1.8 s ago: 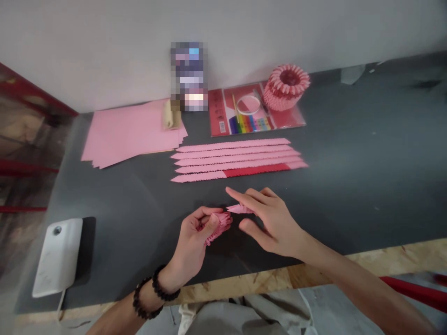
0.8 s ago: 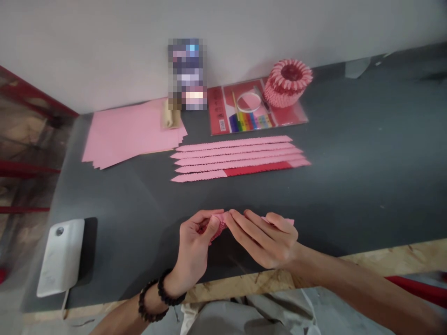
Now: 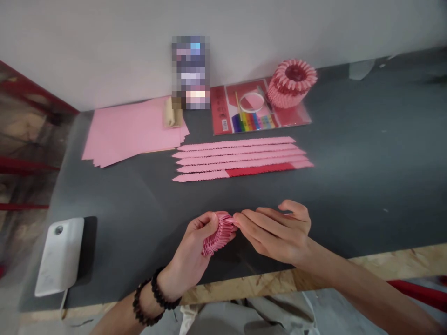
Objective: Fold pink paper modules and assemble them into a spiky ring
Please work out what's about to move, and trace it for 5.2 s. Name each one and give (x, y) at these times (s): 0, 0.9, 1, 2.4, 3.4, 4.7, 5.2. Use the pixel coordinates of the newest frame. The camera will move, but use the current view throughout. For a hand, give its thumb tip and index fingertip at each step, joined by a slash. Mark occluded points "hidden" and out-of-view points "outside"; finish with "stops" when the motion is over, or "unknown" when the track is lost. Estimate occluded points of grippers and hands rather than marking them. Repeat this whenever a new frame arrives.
curved pink origami ring segment: (221, 234) (222, 233) (222, 232) (212, 230) (219, 230) (209, 219) (210, 220)
short stack of pink paper modules: (264, 219) (265, 218) (271, 220) (263, 224) (253, 208) (247, 257) (247, 255)
left hand: (220, 214)/(225, 218) (225, 217)/(229, 217) (226, 219)/(228, 217) (227, 226)/(222, 218) (216, 214)/(221, 212) (204, 205)/(207, 202) (202, 203)/(207, 201)
right hand: (242, 216)/(239, 221) (242, 217)/(237, 221) (241, 227)/(235, 225) (239, 233)/(230, 225) (249, 208)/(242, 205) (225, 262)/(209, 252) (228, 258)/(211, 247)

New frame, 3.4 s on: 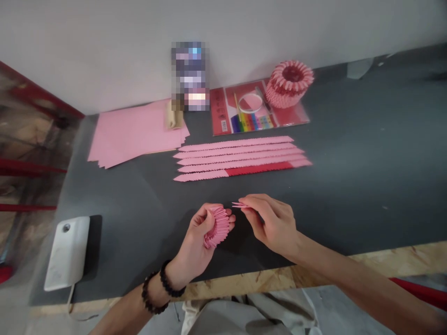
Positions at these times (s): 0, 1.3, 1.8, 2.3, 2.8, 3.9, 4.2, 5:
curved pink origami ring segment: (219, 227) (209, 217) (210, 217) (209, 217) (211, 220) (213, 222) (214, 224) (218, 226)
short stack of pink paper modules: (251, 206) (245, 253) (246, 251) (249, 249) (250, 245) (255, 241) (257, 238) (258, 236)
left hand: (215, 211)/(221, 210) (204, 203)/(207, 201) (202, 202)/(207, 199) (201, 202)/(206, 198) (204, 204)/(208, 201) (206, 205)/(211, 202) (210, 207)/(217, 204) (213, 209)/(219, 207)
right hand: (248, 205)/(241, 203) (224, 258)/(209, 248) (227, 254)/(211, 243) (232, 252)/(216, 237) (234, 250)/(216, 233) (239, 240)/(222, 224) (240, 235)/(223, 221) (241, 229)/(227, 216)

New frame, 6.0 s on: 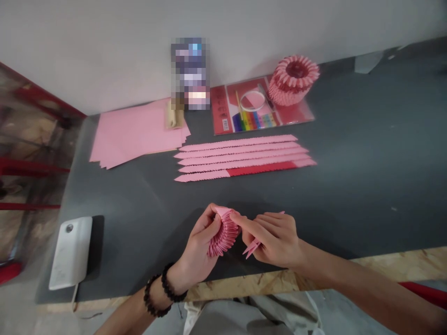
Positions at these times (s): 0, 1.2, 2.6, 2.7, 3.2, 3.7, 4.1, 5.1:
curved pink origami ring segment: (226, 233) (226, 230) (224, 219) (222, 214) (227, 205) (230, 231) (220, 228) (229, 227)
short stack of pink paper modules: (263, 235) (257, 216) (266, 210) (265, 206) (265, 201) (250, 225) (245, 229) (256, 220)
left hand: (223, 214)/(225, 216) (227, 218)/(230, 211) (184, 194)/(228, 197) (193, 204)/(225, 191) (226, 221)/(218, 205) (236, 237)/(237, 203) (234, 228)/(231, 212) (230, 223)/(239, 211)
right hand: (249, 228)/(234, 212) (241, 217)/(236, 212) (254, 207)/(246, 205) (256, 201)/(249, 199) (256, 198)/(251, 192) (246, 219)/(233, 219) (243, 221)/(229, 218) (248, 215)/(231, 210)

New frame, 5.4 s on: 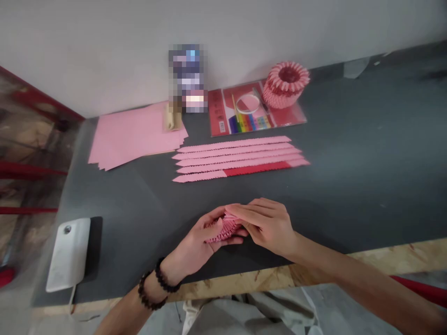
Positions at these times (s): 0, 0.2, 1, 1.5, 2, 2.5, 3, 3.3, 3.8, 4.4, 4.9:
curved pink origami ring segment: (226, 227) (220, 222) (213, 221) (216, 225) (218, 227) (215, 223) (216, 224) (214, 224) (200, 209) (214, 220) (215, 219)
short stack of pink paper modules: (251, 220) (247, 221) (252, 222) (259, 213) (263, 215) (257, 219) (256, 222) (255, 222) (254, 229) (254, 219) (254, 219)
left hand: (225, 218)/(237, 210) (225, 218)/(230, 215) (219, 212)/(219, 211) (215, 208)/(219, 209) (218, 212)/(221, 212) (214, 210)/(217, 209) (219, 216)/(220, 214) (219, 219)/(221, 215) (208, 208)/(206, 206) (223, 217)/(223, 214) (222, 217)/(224, 211)
right hand: (242, 216)/(224, 210) (238, 219)/(222, 207) (232, 226)/(225, 220) (243, 214)/(228, 213) (239, 218)/(226, 215) (233, 222)/(229, 218) (238, 235)/(232, 222) (235, 236)/(230, 223) (234, 241)/(230, 228) (240, 217)/(229, 214) (235, 230)/(226, 221)

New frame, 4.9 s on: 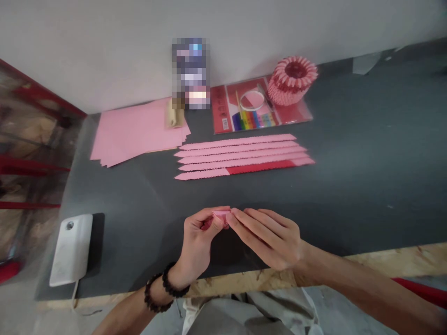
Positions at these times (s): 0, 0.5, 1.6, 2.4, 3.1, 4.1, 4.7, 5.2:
curved pink origami ring segment: (217, 218) (216, 219) (220, 220) (217, 219) (218, 213) (222, 224) (225, 224) (221, 220)
short stack of pink paper modules: (258, 219) (261, 210) (258, 219) (258, 222) (258, 219) (259, 217) (259, 220) (254, 218)
left hand: (225, 215)/(227, 210) (215, 203)/(222, 204) (221, 210)/(226, 208) (226, 218)/(229, 213) (220, 208)/(224, 205) (222, 211)/(228, 209) (222, 213)/(229, 207) (228, 218)/(232, 210)
right hand: (239, 229)/(229, 220) (248, 210)/(237, 211) (243, 227)/(234, 219) (244, 241)/(231, 224) (247, 226)/(238, 220) (245, 222)/(238, 218) (248, 228)/(236, 224) (244, 223)/(235, 223)

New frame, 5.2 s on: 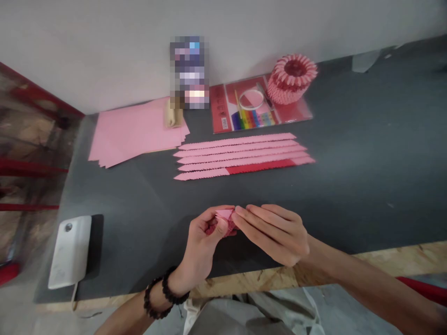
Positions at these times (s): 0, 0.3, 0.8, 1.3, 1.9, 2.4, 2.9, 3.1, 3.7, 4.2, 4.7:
left hand: (229, 218)/(232, 210) (230, 220)/(235, 213) (225, 210)/(228, 203) (229, 215)/(233, 207) (224, 211)/(232, 212) (219, 206)/(230, 209) (219, 207)/(230, 209) (220, 207)/(231, 209) (225, 210)/(235, 212) (223, 210)/(229, 209) (226, 216)/(228, 209)
right hand: (244, 223)/(235, 224) (242, 234)/(232, 226) (248, 212)/(245, 213) (242, 221)/(232, 217) (243, 229)/(231, 222) (248, 209)/(240, 212) (246, 210)/(240, 214) (247, 214)/(239, 216) (245, 225)/(235, 220) (243, 225)/(234, 221) (241, 230)/(230, 222)

